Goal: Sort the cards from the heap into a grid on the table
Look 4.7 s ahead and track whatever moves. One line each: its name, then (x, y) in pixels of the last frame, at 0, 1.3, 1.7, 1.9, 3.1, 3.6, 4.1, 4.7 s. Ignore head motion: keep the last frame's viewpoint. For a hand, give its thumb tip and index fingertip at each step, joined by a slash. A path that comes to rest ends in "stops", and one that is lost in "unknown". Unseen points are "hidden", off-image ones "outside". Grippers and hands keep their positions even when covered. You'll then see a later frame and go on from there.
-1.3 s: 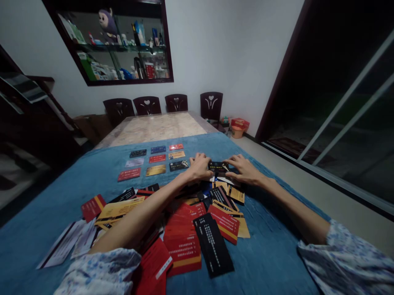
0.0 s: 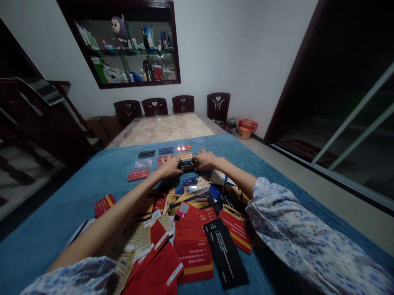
black card with gold print: (218, 177) (218, 177) (218, 177) (218, 177) (222, 178) (222, 177) (224, 170) (221, 168)
left hand: (181, 172)/(182, 165) (179, 174)/(182, 169) (179, 175)/(182, 169) (184, 173)/(186, 169) (227, 184)/(217, 179) (222, 181)/(218, 184) (216, 171)/(217, 177) (208, 169)/(215, 166)
right hand: (197, 170)/(193, 163) (196, 171)/(194, 167) (202, 167)/(198, 162) (213, 165)/(208, 162) (227, 177)/(218, 175) (226, 173)/(219, 173) (227, 166)/(224, 167) (227, 165)/(223, 164)

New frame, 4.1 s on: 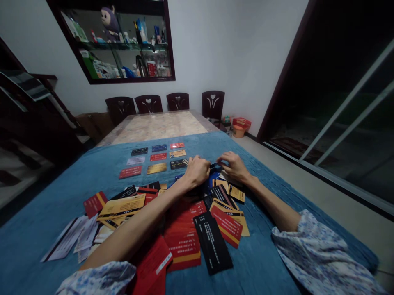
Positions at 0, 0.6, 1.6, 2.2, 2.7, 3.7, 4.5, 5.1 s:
black card with gold print: (215, 166) (213, 164) (211, 163) (211, 162) (202, 157) (181, 161) stops
left hand: (207, 167)/(208, 173) (200, 165)/(207, 162) (203, 168)/(204, 162) (202, 168)/(204, 159) (195, 164)/(196, 154) (175, 168)/(177, 161) (173, 170)/(175, 165) (172, 172)/(174, 167)
right hand: (218, 163)/(215, 164) (218, 162)/(215, 161) (215, 167)/(211, 159) (215, 166)/(212, 154) (207, 162)/(205, 150) (189, 165)/(187, 159) (187, 168)/(185, 163) (188, 167)/(185, 163)

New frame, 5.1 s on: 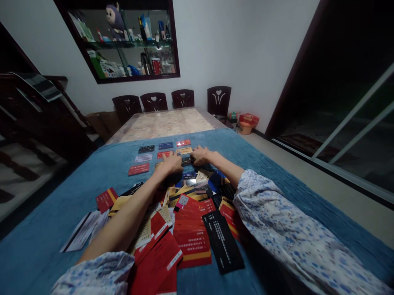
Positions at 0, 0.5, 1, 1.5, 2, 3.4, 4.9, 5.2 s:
black card with gold print: hidden hidden (236, 174) (239, 176) (240, 173) (239, 174) (243, 177) (243, 178)
left hand: (179, 169)/(181, 165) (179, 168)/(182, 162) (200, 170)/(203, 165) (230, 179)/(233, 181) (230, 176)/(233, 176) (234, 176)/(230, 178) (235, 177)/(232, 179) (236, 179)/(233, 181)
right hand: (195, 165)/(191, 160) (206, 164)/(201, 156) (235, 169)/(230, 165) (242, 178)/(236, 174) (241, 179)/(237, 173) (245, 178)/(240, 175) (247, 177)/(241, 177) (244, 181)/(242, 178)

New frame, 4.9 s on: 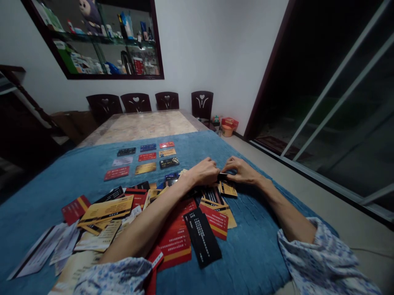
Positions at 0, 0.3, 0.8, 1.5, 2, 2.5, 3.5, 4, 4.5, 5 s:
black card with gold print: (223, 175) (223, 176) (221, 177) (219, 176) (220, 169) (217, 165) (214, 162) (210, 160) (196, 162) (178, 161)
left hand: (216, 176)/(213, 179) (216, 178)/(214, 180) (212, 177)/(217, 177) (210, 176)/(215, 175) (208, 166)/(214, 167) (206, 165)/(214, 160) (205, 167)/(210, 157) (200, 166)/(204, 158) (188, 169)/(188, 162) (170, 169)/(172, 163)
right hand: (226, 175)/(221, 176) (223, 179)/(222, 177) (224, 181)/(222, 177) (224, 179)/(220, 176) (227, 169)/(222, 169) (225, 167)/(219, 161) (219, 168)/(215, 155) (214, 167)/(213, 155) (202, 167)/(199, 156) (185, 166)/(183, 157)

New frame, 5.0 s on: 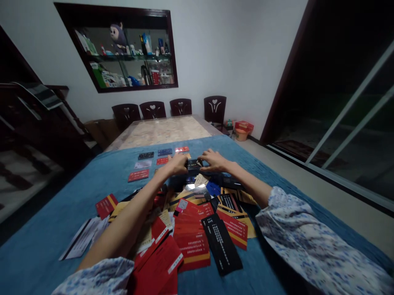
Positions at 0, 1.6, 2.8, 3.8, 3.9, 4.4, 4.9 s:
black card with gold print: (194, 165) (186, 165) hidden (185, 166) stops
right hand: (201, 170)/(198, 161) (193, 170)/(190, 167) (225, 166)/(223, 168) (238, 186)/(235, 183) (238, 187)/(235, 183) (238, 189)/(233, 182) (239, 182)/(236, 182)

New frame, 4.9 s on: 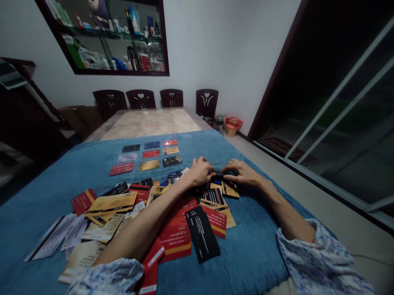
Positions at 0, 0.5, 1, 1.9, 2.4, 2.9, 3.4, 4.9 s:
dark navy card: (219, 175) (218, 170) (218, 163) (218, 163) (216, 163) (213, 162) (203, 156) (194, 157)
left hand: (214, 174)/(213, 177) (206, 167)/(211, 171) (206, 164)/(213, 163) (207, 169)/(214, 158) (207, 169)/(210, 162) (205, 168)/(206, 160) (197, 165)/(197, 157) (188, 163)/(188, 161)
right hand: (224, 176)/(221, 177) (225, 168)/(221, 170) (226, 168)/(220, 160) (224, 170)/(220, 157) (222, 169)/(219, 158) (219, 168)/(215, 158) (209, 162)/(206, 153) (200, 162)/(199, 157)

